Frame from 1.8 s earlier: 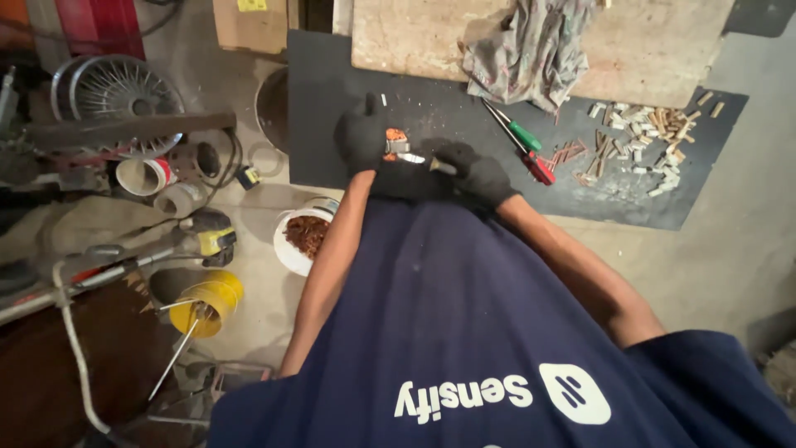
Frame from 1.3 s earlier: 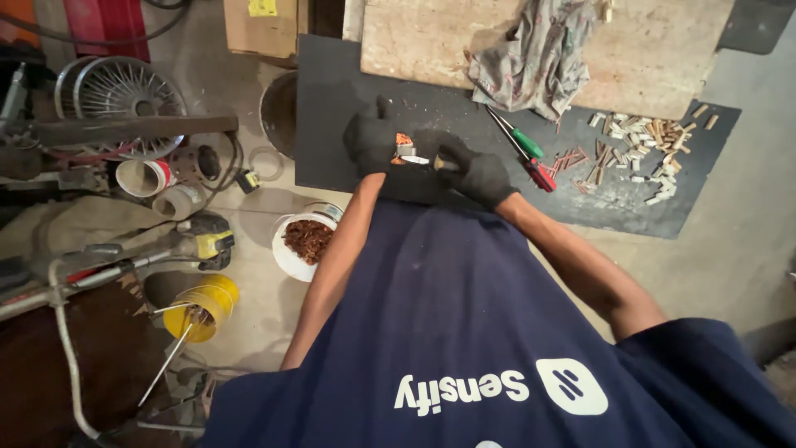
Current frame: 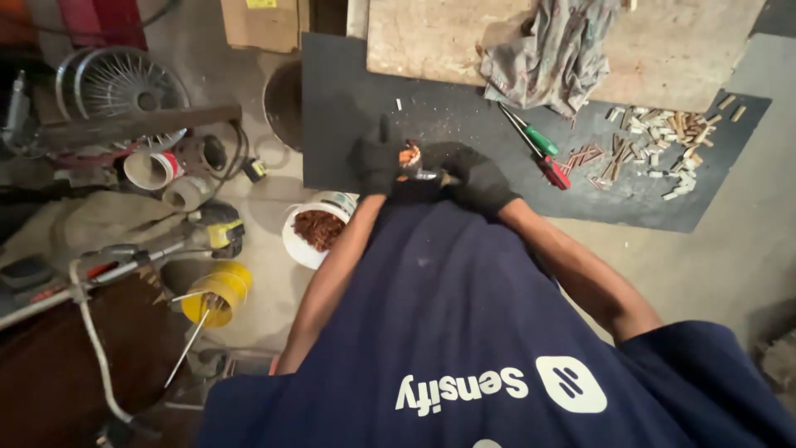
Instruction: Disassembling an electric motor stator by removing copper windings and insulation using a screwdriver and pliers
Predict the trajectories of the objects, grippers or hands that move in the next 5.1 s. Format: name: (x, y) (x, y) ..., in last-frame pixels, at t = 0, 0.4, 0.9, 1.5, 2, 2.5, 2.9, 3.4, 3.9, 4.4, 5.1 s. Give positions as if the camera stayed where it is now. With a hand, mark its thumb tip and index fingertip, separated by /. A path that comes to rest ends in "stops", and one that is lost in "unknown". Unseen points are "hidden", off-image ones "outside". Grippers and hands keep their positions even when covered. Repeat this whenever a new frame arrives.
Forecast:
motor stator with copper windings: (407, 159) (406, 152) (397, 149) (401, 154) (401, 145) (401, 148) (401, 149) (398, 145) (399, 155) (395, 145) (415, 128)
pliers with dark handles: (445, 179) (443, 177) (419, 209) (434, 196) (436, 193) (437, 193) (431, 193) (432, 185) (436, 183) (427, 176) (450, 173)
left hand: (385, 119)/(391, 137) (373, 102)/(385, 120) (369, 109)/(380, 127) (380, 114)/(391, 129) (383, 120)/(379, 102) (380, 107)/(381, 121) (378, 110)/(382, 121) (376, 112)/(385, 125) (414, 131)/(407, 146) (384, 121)/(386, 134) (403, 136)/(416, 148)
right hand: (427, 185)/(436, 165) (430, 198)/(433, 159) (400, 224)/(406, 226) (428, 211)/(421, 195) (446, 224)/(437, 192) (446, 222)/(434, 197) (441, 222)/(430, 202) (440, 213)/(429, 193) (438, 210)/(431, 190) (420, 197)/(428, 187) (442, 194)/(442, 185)

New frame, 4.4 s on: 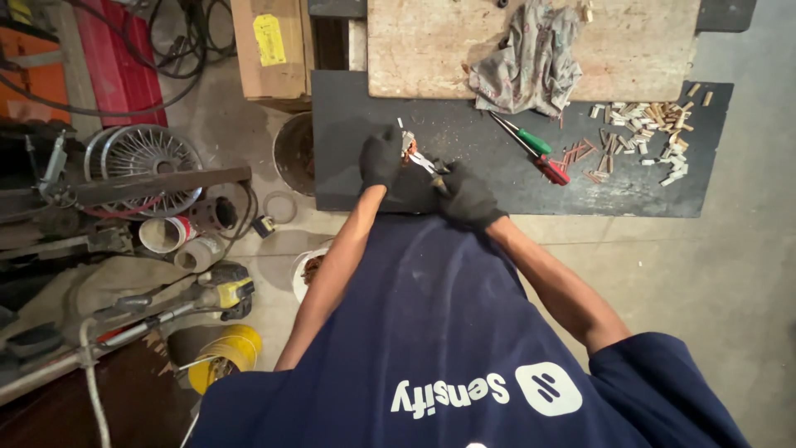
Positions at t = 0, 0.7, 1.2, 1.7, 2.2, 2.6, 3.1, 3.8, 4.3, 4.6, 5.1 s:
motor stator with copper windings: (405, 148) (422, 130) (479, 129) (529, 177) (542, 116) (508, 85) (541, 100) (537, 136) (543, 140) (565, 135) (543, 130)
pliers with dark handles: (438, 178) (462, 157) (554, 175) (642, 181) (609, 131) (609, 94) (579, 109) (618, 143) (589, 145) (602, 138) (569, 136)
left hand: (395, 123)/(396, 142) (413, 137)/(425, 150) (478, 162)/(445, 85) (508, 199)/(471, 139) (557, 118)/(520, 59) (550, 96)/(502, 51) (576, 124)/(556, 86) (548, 157)/(504, 92) (588, 161)/(516, 81) (612, 158)/(529, 72) (563, 191)/(499, 85)
right hand: (434, 198)/(440, 189) (457, 179)/(455, 170) (537, 214)/(529, 193) (632, 199)/(644, 184) (605, 148)/(624, 158) (615, 93)/(620, 119) (570, 128)/(571, 131) (619, 153)/(600, 154) (590, 152)/(577, 144) (574, 162)/(584, 133) (548, 154)/(547, 139)

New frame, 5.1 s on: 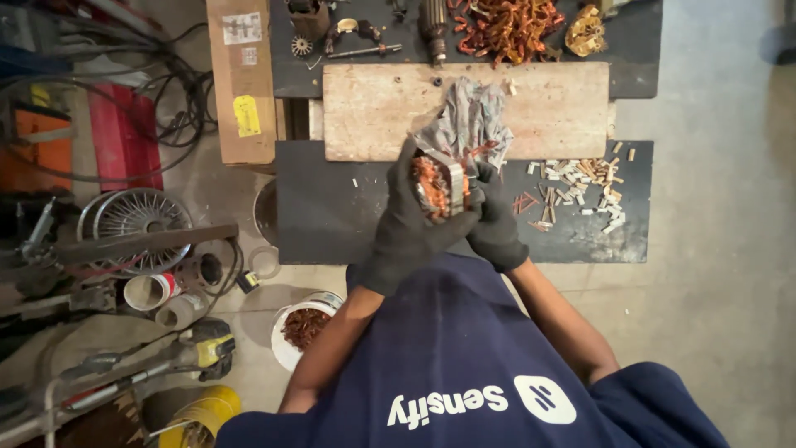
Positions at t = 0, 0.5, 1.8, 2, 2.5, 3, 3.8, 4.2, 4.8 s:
motor stator with copper windings: (439, 184) (405, 180) (389, 183) (397, 185) (390, 176) (387, 189) (395, 199) stops
pliers with dark handles: (475, 189) (476, 223) (489, 211) (495, 199) (475, 198) (440, 230) (427, 224) stops
left hand: (465, 237)/(396, 148) (443, 219)/(361, 146) (410, 201)/(359, 172) (415, 204)/(364, 177) (422, 180)/(376, 151) (392, 206)/(372, 170) (391, 174)/(385, 175) (394, 170)/(378, 182) (391, 164)/(382, 184)
right hand: (458, 205)/(458, 192) (471, 243)/(468, 240) (472, 236)/(462, 223) (495, 222)/(477, 197) (471, 227)/(462, 192) (443, 247)/(431, 220) (429, 242)/(419, 222) (425, 233)/(413, 211) (430, 239)/(425, 223)

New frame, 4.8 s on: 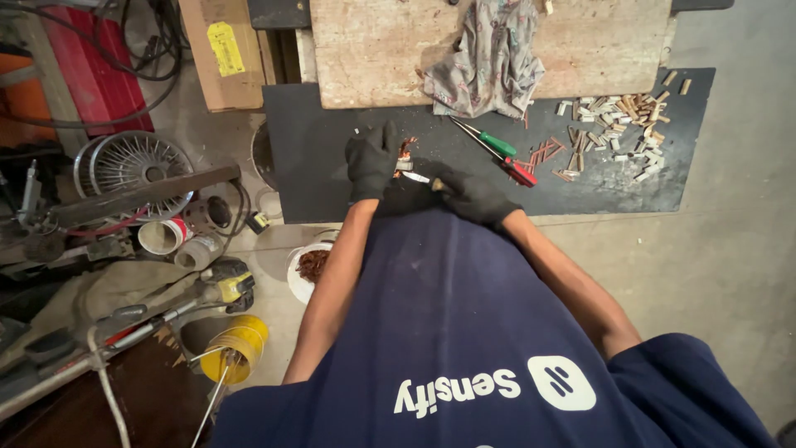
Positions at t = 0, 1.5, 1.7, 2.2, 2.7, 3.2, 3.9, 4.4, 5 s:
pliers with dark handles: (439, 184) (433, 167) (434, 171) (433, 178) (434, 177) stops
right hand: (441, 201)/(435, 182) (413, 165)/(410, 151) (415, 175)/(421, 151) (416, 194)/(420, 168) (432, 191)/(425, 166) (440, 190)/(433, 163) (442, 192)/(434, 164) (439, 192)/(430, 161) (440, 189)/(431, 156)

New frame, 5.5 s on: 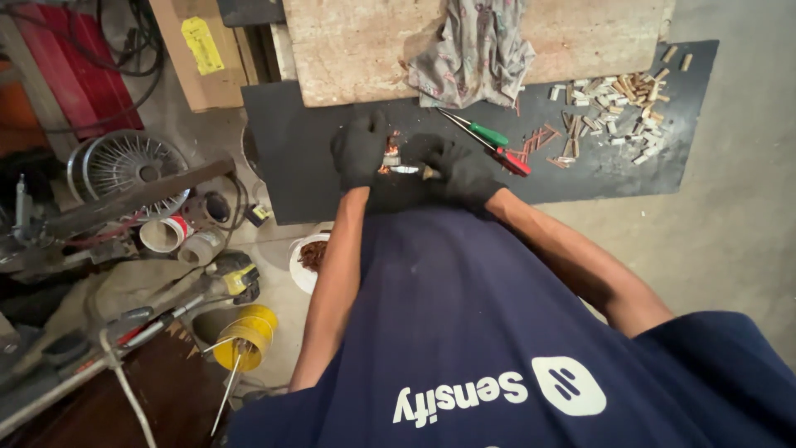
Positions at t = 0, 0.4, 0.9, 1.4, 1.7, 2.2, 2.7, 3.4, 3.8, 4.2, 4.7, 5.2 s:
right hand: (416, 190)/(408, 154) (387, 158)/(411, 145) (424, 188)/(434, 160) (433, 189)/(435, 162) (422, 189)/(418, 163) (430, 185)/(425, 159) (425, 186)/(419, 158) (412, 187)/(404, 153) (414, 168)/(414, 142) (423, 188)/(426, 162) (426, 186)/(418, 157) (417, 172)/(418, 153)

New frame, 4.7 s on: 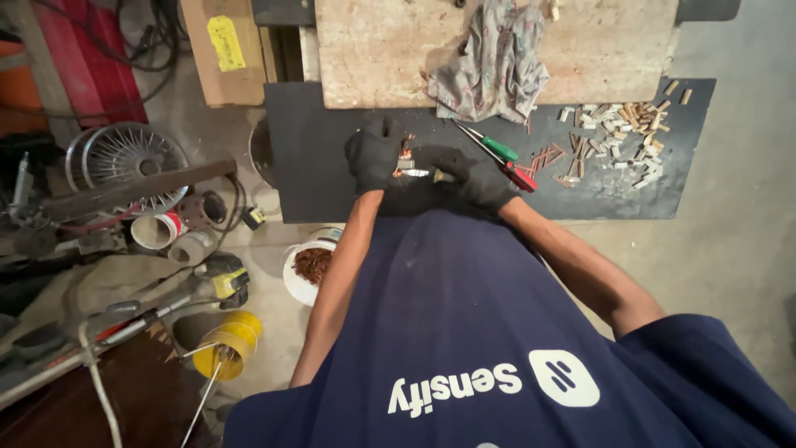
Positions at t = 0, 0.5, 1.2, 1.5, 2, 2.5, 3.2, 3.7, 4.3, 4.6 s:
right hand: (437, 189)/(431, 160) (430, 173)/(432, 155) (424, 188)/(436, 142) (436, 191)/(424, 159) (437, 192)/(426, 163) (437, 190)/(429, 157) (430, 173)/(431, 161) (420, 162)/(416, 151) (428, 185)/(440, 162) (428, 185)/(435, 156)

